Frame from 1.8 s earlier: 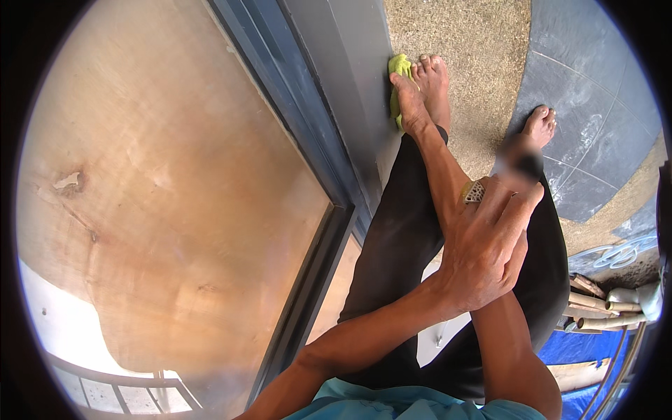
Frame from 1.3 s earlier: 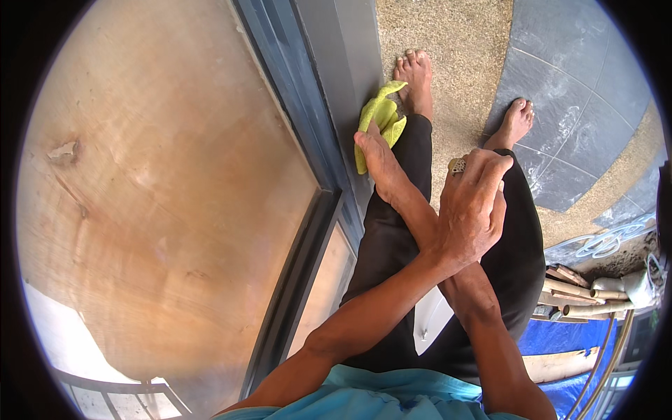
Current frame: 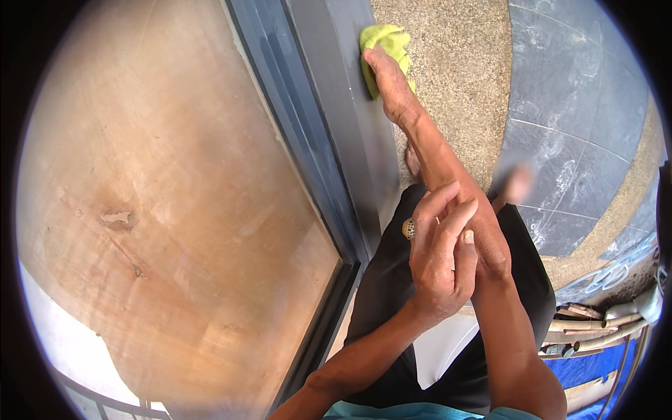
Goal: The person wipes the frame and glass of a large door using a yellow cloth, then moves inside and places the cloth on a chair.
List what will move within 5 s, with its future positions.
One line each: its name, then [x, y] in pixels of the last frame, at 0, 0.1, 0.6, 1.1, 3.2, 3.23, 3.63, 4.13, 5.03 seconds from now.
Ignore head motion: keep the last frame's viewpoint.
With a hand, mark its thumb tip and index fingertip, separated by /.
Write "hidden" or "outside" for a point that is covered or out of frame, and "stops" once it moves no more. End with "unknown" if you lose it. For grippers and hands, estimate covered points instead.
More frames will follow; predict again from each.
yellow-green cloth: [388, 46] [383, 19] [367, 32] [398, 70] outside outside outside outside outside
left hand: [469, 230]/[475, 200] [467, 230]/[470, 199] [462, 222]/[461, 186] [465, 216]/[459, 179] [563, 216]/[556, 176] [566, 210]/[557, 169] [563, 253]/[558, 208] [557, 252]/[557, 228] [533, 248]/[540, 232]
right hand: [367, 45]/[365, 41] [357, 42]/[360, 22] [323, 69]/[334, 44] [369, 64]/[374, 59] outside outside [326, 15]/outside outside outside

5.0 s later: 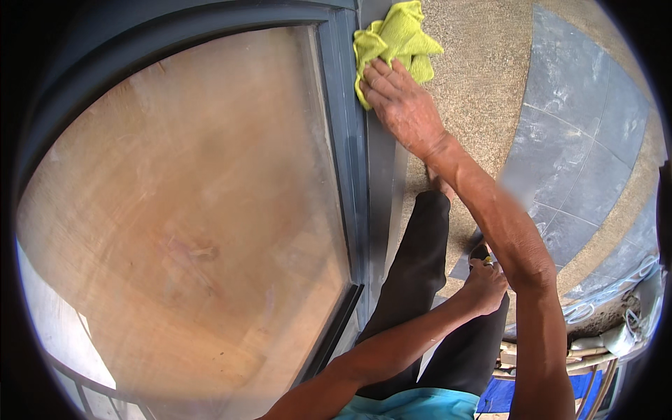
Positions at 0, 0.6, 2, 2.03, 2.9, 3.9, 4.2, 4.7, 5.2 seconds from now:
yellow-green cloth: [397, 44] [408, 128] [423, 84] [423, 98] outside [420, 158] [478, 104] [469, 16] outside
left hand: [491, 291]/[499, 280] [499, 292]/[509, 272] [507, 294]/[509, 293] [507, 298]/[509, 297] [515, 284]/[519, 278] [492, 284]/[495, 279] [496, 250]/[499, 247] [496, 269]/[496, 258] [514, 256]/[513, 224]
right hand: [378, 98]/[364, 82] [431, 131]/[418, 113] [408, 91]/[413, 81] [410, 99]/[413, 91] [401, 4]/outside [419, 136]/[413, 125] [489, 101]/[484, 90] [486, 36]/[464, 23] outside

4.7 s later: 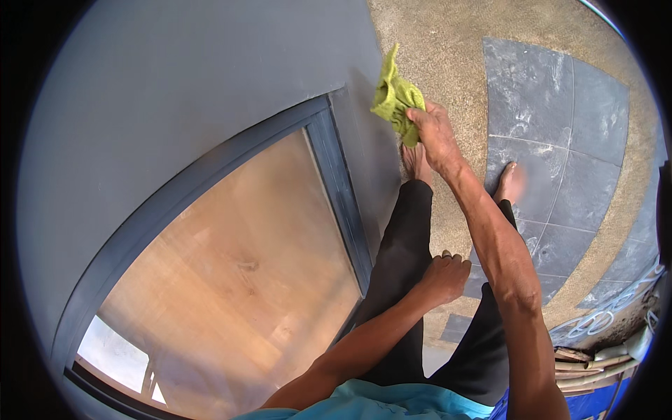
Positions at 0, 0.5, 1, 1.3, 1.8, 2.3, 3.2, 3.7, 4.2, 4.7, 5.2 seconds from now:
yellow-green cloth: [396, 100] [345, 59] [331, 62] [353, 69] [390, 105] [391, 90] [361, 42] [274, 56] [120, 162] [144, 159] [303, 36]
left hand: [457, 278]/[458, 270] [462, 267]/[464, 242] [461, 274]/[464, 251] [468, 256]/[472, 243] [466, 259]/[472, 258] [470, 274]/[472, 276] [473, 243]/[477, 239] [484, 255]/[488, 246] [441, 225]/[446, 208] [410, 241]/[390, 213] [410, 241]/[402, 222]
right hand: [408, 112]/[394, 105] [331, 74]/[338, 48] [311, 94]/[329, 59] [325, 72]/[338, 54] [383, 107]/[385, 109] [377, 94]/[383, 87] [335, 51]/[352, 36] [248, 131]/[245, 57] [146, 288]/[102, 209] [158, 277]/[137, 210] [267, 53]/[283, 37]

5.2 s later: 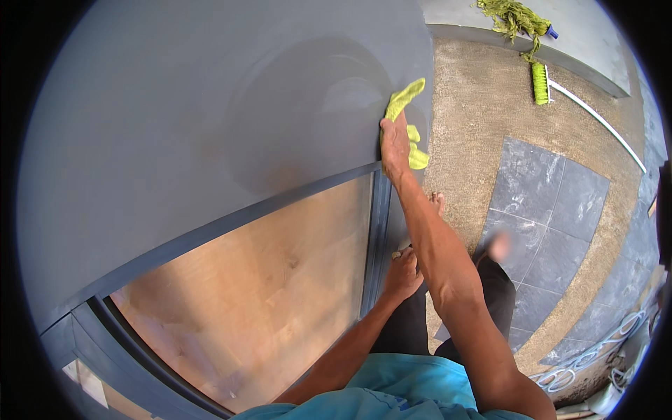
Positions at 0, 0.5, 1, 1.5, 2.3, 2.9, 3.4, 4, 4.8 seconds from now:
yellow-green cloth: [405, 115] [443, 207] [473, 180] [255, 99] [404, 83] [407, 94] [425, 144] [420, 156] [396, 60]
left hand: [424, 269]/[421, 255] [421, 274]/[413, 260] [435, 279]/[425, 260] [437, 270]/[429, 248] [433, 233]/[427, 224] [426, 227]/[421, 218] [426, 221]/[421, 214] [426, 227]/[423, 221] [430, 224]/[428, 220]
right hand: [383, 118]/[388, 107] [464, 198]/[452, 188] [511, 173]/[475, 153] [213, 210]/[219, 125] [381, 86]/[388, 84] [390, 93]/[394, 89] [417, 139]/[413, 140] [411, 149]/[412, 147] [368, 79]/[377, 57]

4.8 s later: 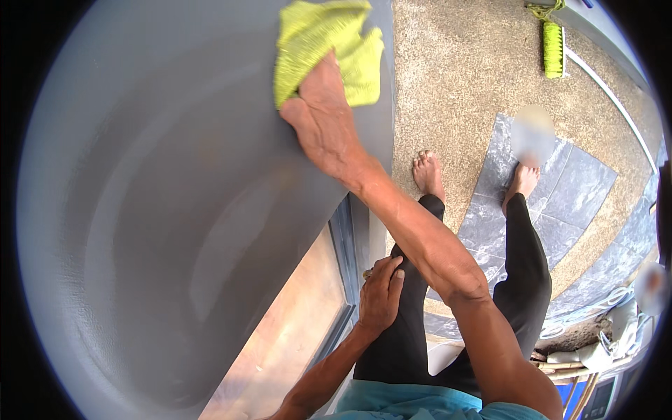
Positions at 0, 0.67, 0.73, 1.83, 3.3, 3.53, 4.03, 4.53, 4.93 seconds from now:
yellow-green cloth: [329, 48] [384, 152] [389, 146] [398, 45] outside [386, 4] outside outside outside
left hand: [400, 274]/[400, 261] [420, 272]/[416, 260] [422, 276]/[416, 261] [430, 209]/[417, 186] [428, 194]/[419, 173] [427, 188]/[417, 169] [426, 183]/[415, 166] [423, 180]/[410, 163] [422, 179]/[414, 164]
right hand: [281, 105]/[293, 49] [395, 135]/[383, 134] [412, 127]/[395, 124] [385, 39]/[382, 40] [372, 7]/outside [366, 6]/[377, 4] outside outside outside

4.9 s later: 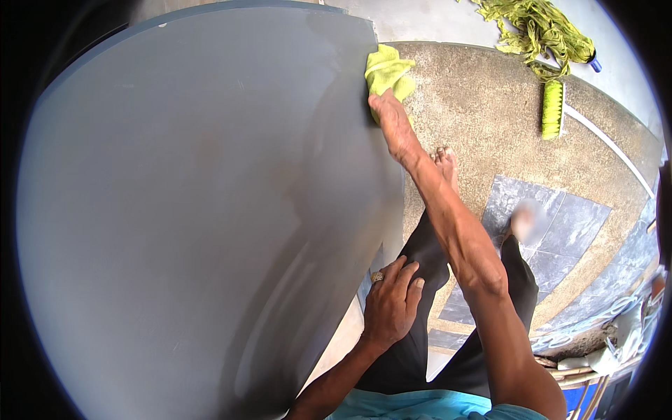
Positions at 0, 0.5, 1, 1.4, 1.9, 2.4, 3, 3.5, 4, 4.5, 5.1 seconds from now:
yellow-green cloth: [388, 76] [332, 60] [382, 74] [66, 172] [385, 78] [362, 47] [405, 63] [369, 65] [348, 129] [92, 333] hidden
left hand: [418, 281]/[414, 265] [421, 281]/[416, 268] [423, 280]/[420, 268] [421, 294]/[415, 277] [424, 280]/[419, 271] [421, 284]/[417, 274] [415, 283]/[411, 267] [417, 280]/[413, 267] [430, 291]/[426, 278] [440, 299]/[430, 287] [449, 322]/[440, 302]
right hand: [368, 91]/[374, 73] [286, 123]/[300, 73] [343, 102]/[359, 73] [128, 340]/[74, 285] [351, 84]/[357, 67] [317, 86]/[336, 45] [381, 60]/[380, 62] [341, 99]/[349, 64] [303, 209]/[320, 135] [184, 401]/[117, 384] unknown

